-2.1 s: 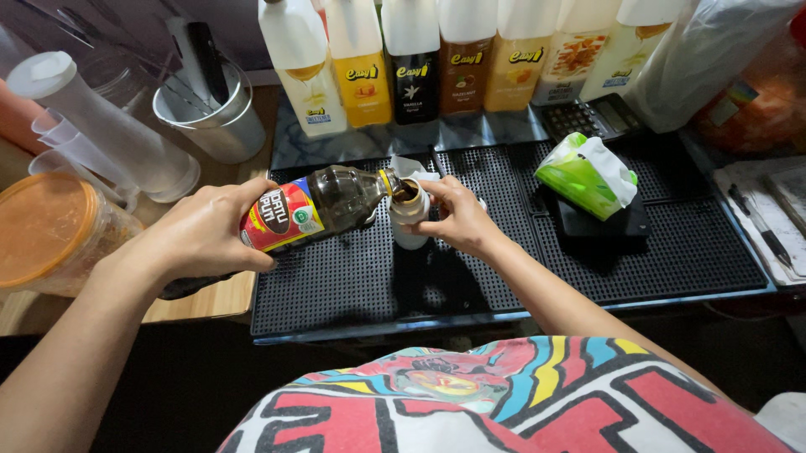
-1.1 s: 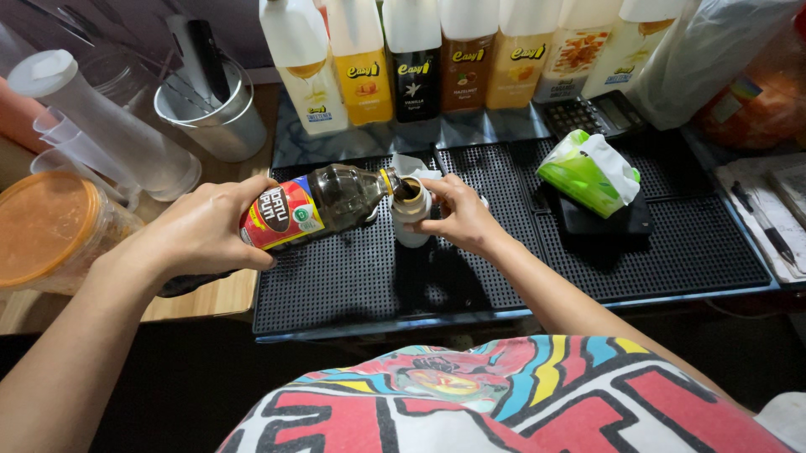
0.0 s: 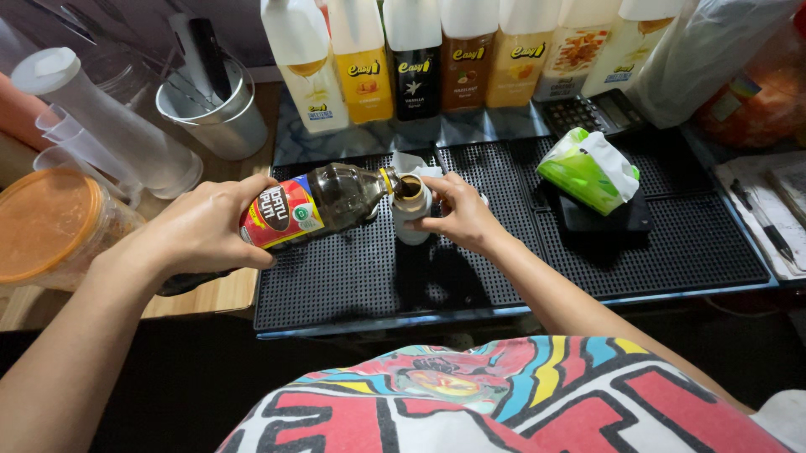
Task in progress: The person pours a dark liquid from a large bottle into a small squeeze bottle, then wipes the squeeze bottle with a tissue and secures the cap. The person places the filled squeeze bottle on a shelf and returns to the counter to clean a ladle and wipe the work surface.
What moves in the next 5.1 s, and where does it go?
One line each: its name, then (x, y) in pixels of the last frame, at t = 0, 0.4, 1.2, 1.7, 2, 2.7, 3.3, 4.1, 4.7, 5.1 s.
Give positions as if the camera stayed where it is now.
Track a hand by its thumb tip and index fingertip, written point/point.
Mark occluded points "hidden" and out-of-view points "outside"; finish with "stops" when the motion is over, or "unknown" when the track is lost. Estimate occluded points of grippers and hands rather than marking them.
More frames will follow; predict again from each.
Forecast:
large soy sauce bottle: (296, 211) (295, 210) (308, 220) (308, 201) (302, 194) (303, 209) (291, 220) (296, 213) (301, 219) (307, 217)
yellow bottle cap: hidden hidden hidden (457, 138) (384, 95) (284, 125) (292, 127) (290, 130) (298, 135) (309, 140)
small squeeze bottle: (412, 215) (411, 215) (403, 232) stops
left hand: (274, 265)/(278, 192) (272, 265)/(276, 183) (292, 280)/(297, 212) (316, 265)/(289, 191) (333, 249)/(293, 179) (327, 252)/(283, 182) (300, 208)/(268, 149) (316, 216)/(264, 155) (322, 229)/(277, 152) (326, 229)/(289, 153)
right hand: (411, 229)/(413, 182) (412, 230)/(413, 183) (461, 188)/(458, 187) (447, 145)/(435, 115) (372, 122)/(372, 67) (269, 156)/(227, 122) (253, 168)/(274, 110) (268, 149)/(247, 126) (286, 167)/(257, 131) (297, 176)/(285, 132)

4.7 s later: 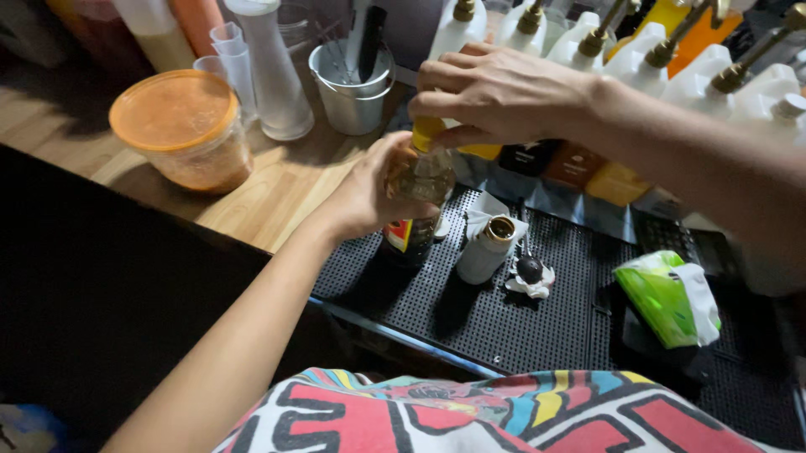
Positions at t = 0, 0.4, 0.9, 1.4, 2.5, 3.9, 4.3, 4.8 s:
large soy sauce bottle: (416, 201) (418, 201) (419, 197) (417, 200) (403, 185) (364, 148) stops
yellow bottle cap: (428, 127) (430, 134) (431, 137) hidden (404, 110) (347, 71) stops
small squeeze bottle: (486, 250) (486, 250) (486, 250) (486, 250) (486, 250) (533, 259) stops
white nozzle cap: (442, 228) (442, 228) (442, 228) (442, 228) (442, 228) (442, 228) (482, 234) (481, 212)
left hand: (435, 216)/(420, 136) (437, 217)/(427, 140) (441, 225)/(427, 143) (442, 224)/(424, 142) (434, 192)/(406, 127) (418, 205)/(379, 180) (478, 253)/(488, 218) (491, 210)/(472, 205)
right hand: (435, 152)/(423, 113) (435, 162)/(442, 122) (418, 171)/(446, 131) (412, 162)/(437, 129) (418, 110)/(449, 113) (527, 283)/(547, 236) (529, 277)/(548, 241) (524, 279)/(546, 234)

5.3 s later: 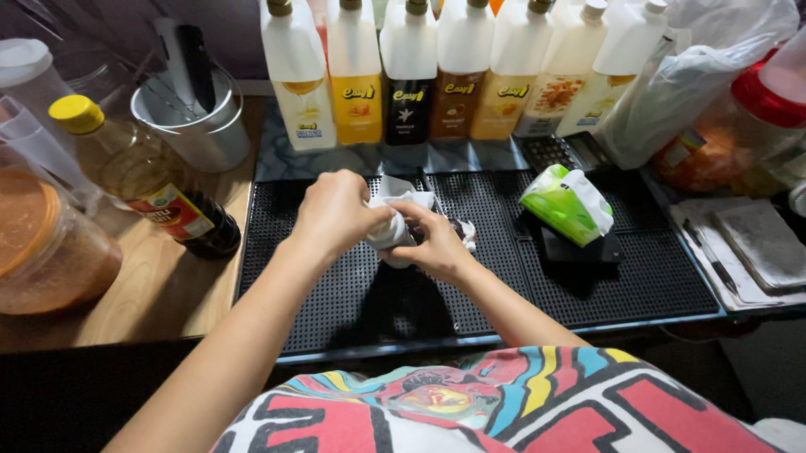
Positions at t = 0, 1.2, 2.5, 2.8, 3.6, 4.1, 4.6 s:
small squeeze bottle: (394, 242) (382, 240) (382, 239) (385, 240) (370, 245) (374, 239) (368, 242)
left hand: (386, 212)/(364, 206) (382, 218)/(368, 203) (376, 213)/(385, 197) (374, 226)/(409, 185) (355, 260)/(346, 209) (388, 262)/(370, 219) (376, 270)/(345, 221)
right hand: (390, 254)/(388, 205) (386, 252)/(379, 201) (379, 248)/(379, 203) (382, 250)/(379, 199) (378, 231)/(357, 197) (386, 222)/(365, 193) (392, 220)/(380, 163)

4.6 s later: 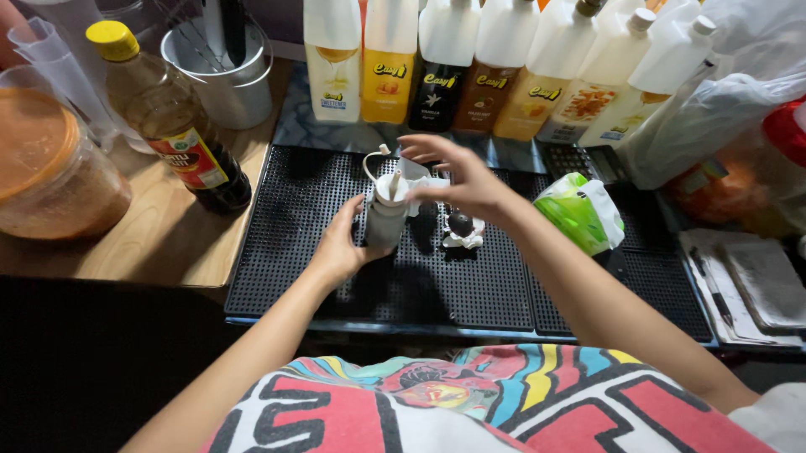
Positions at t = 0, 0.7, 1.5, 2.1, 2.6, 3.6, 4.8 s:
small squeeze bottle: (385, 220) (379, 222) (379, 222) (379, 224) (384, 221) (391, 217) (401, 194)
white nozzle cap: (392, 189) (386, 190) (386, 190) (387, 192) (391, 190) (414, 184) (434, 151)
white tissue: (421, 184) (408, 193) (355, 262) (365, 200) (366, 206) (373, 212) (355, 222)
left hand: (388, 249)/(362, 197) (342, 260)/(329, 233) (346, 256)/(351, 244) (364, 194)/(369, 183) (368, 221)/(372, 206) (364, 215)/(373, 202) (344, 222)/(356, 212)
right hand: (413, 201)/(408, 142) (415, 197)/(410, 180) (398, 262)/(397, 252) (386, 233)/(385, 187) (388, 232)/(392, 191) (397, 228)/(399, 186) (424, 201)/(419, 154)

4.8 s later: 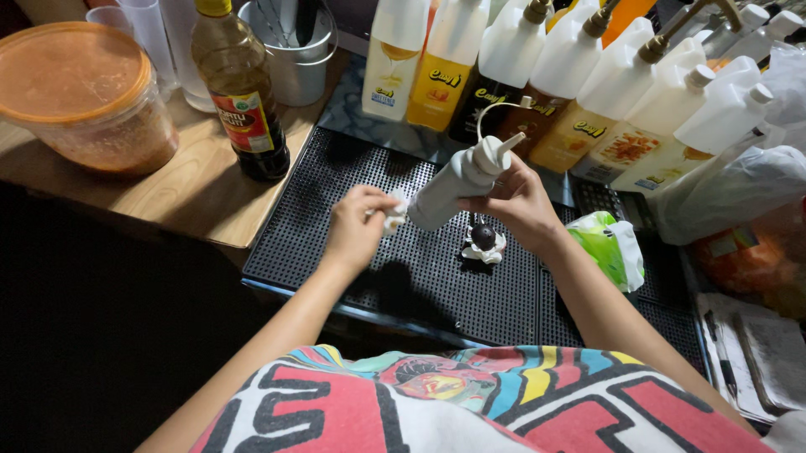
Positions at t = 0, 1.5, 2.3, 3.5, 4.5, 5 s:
small squeeze bottle: (451, 191) (449, 195) (437, 200) (426, 215) stops
white nozzle cap: (491, 155) (482, 160) (461, 160) (439, 190) stops
white tissue: (395, 213) (414, 210) (433, 192) (359, 208) stops
left hand: (384, 211)/(397, 203) (404, 200)/(413, 188) (416, 182)/(425, 175) (432, 241)/(419, 189) (438, 234)/(428, 191) (436, 234)/(427, 191)
right hand: (470, 202)/(473, 156) (462, 208)/(463, 161) (439, 206)/(451, 168) (439, 216)/(446, 172) (450, 212)/(439, 175) (448, 213)/(437, 175)

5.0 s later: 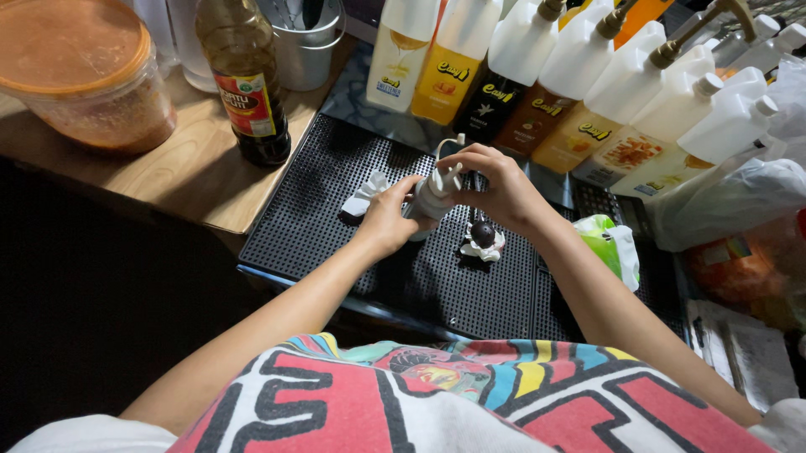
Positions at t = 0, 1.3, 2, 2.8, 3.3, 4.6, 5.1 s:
small squeeze bottle: (428, 209) (423, 207) (423, 207) (423, 207) (494, 54) (524, 7) (519, 30)
white nozzle cap: (445, 181) (439, 181) (438, 179) (440, 177) outside outside outside
left hand: (436, 225)/(429, 183) (431, 226)/(422, 180) (430, 223)/(421, 177) (432, 223)/(434, 174) (509, 32)/(519, 37) outside (564, 18)/outside
right hand: (450, 204)/(441, 165) (446, 203)/(433, 168) (437, 204)/(452, 170) (451, 194)/(426, 158) outside outside outside

